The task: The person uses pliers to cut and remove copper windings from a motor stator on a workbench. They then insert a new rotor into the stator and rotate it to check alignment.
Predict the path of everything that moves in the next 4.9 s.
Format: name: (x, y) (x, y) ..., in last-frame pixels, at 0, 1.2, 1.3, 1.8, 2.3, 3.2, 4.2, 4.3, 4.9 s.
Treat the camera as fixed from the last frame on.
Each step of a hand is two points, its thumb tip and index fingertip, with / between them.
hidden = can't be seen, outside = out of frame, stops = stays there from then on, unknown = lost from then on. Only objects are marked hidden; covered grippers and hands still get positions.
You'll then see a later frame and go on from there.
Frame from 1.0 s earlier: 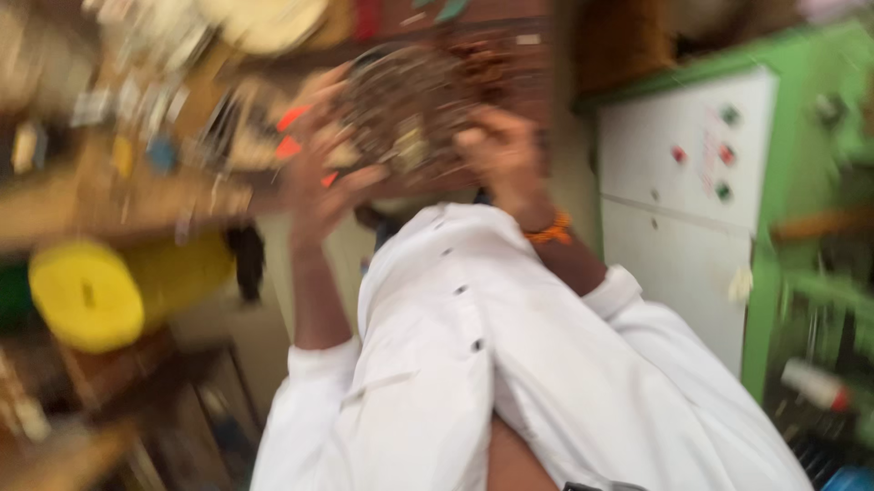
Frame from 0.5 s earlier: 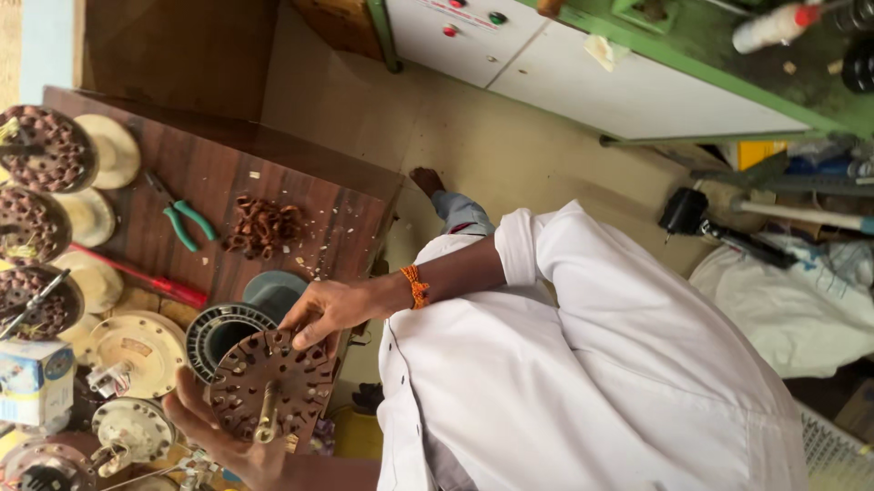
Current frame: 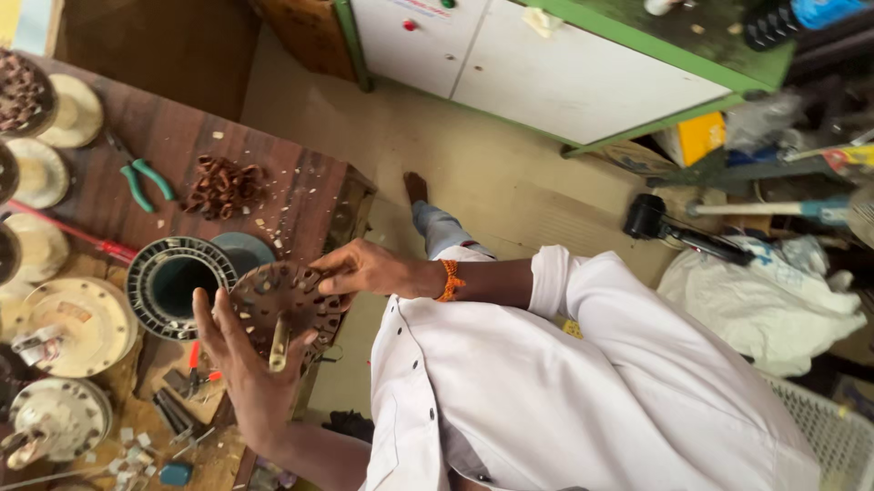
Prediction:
brown slotted motor core with shaft: (284, 316) (281, 299) (281, 294) (331, 237) (311, 236) (399, 161) (627, 103) (624, 104) (641, 102)
blue-headed hammer with wooden handle: outside outside outside outside outside (644, 221) (771, 193) (796, 168) (773, 10)
left hand: (315, 332)/(219, 286) (262, 276)/(250, 246) (261, 275)/(250, 245) (307, 258)/(303, 207) (292, 236)/(260, 213) (416, 174)/(363, 119) (633, 105)/(605, 53) (629, 108)/(599, 58) (650, 111)/(612, 56)
right hand: (320, 290)/(300, 278) outside outside outside (492, 10)/outside (652, 181)/(641, 187) (731, 193)/(732, 202) (745, 169)/(739, 176) (691, 63)/(743, 3)

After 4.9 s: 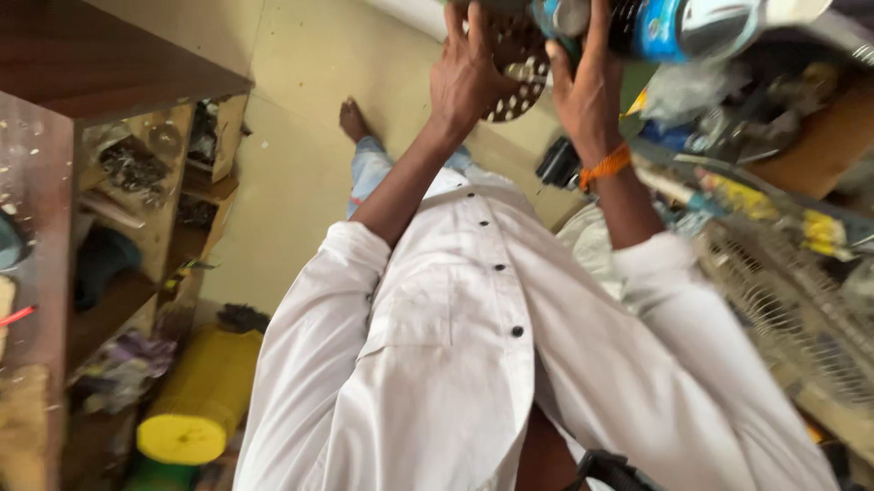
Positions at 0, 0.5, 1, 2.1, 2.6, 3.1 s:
blue-headed hammer with wooden handle: (574, 44) (553, 30) (554, 27) (571, 37) (576, 22) (604, 18)
left hand: (522, 80)/outside (521, 88)/(491, 14) (515, 89)/(497, 13) (505, 87)/(496, 10) (527, 85)/(529, 53) (521, 86)/(524, 55)
right hand: (547, 44)/outside (546, 32)/outside (547, 36)/outside (560, 50)/outside (583, 28)/outside (598, 23)/outside

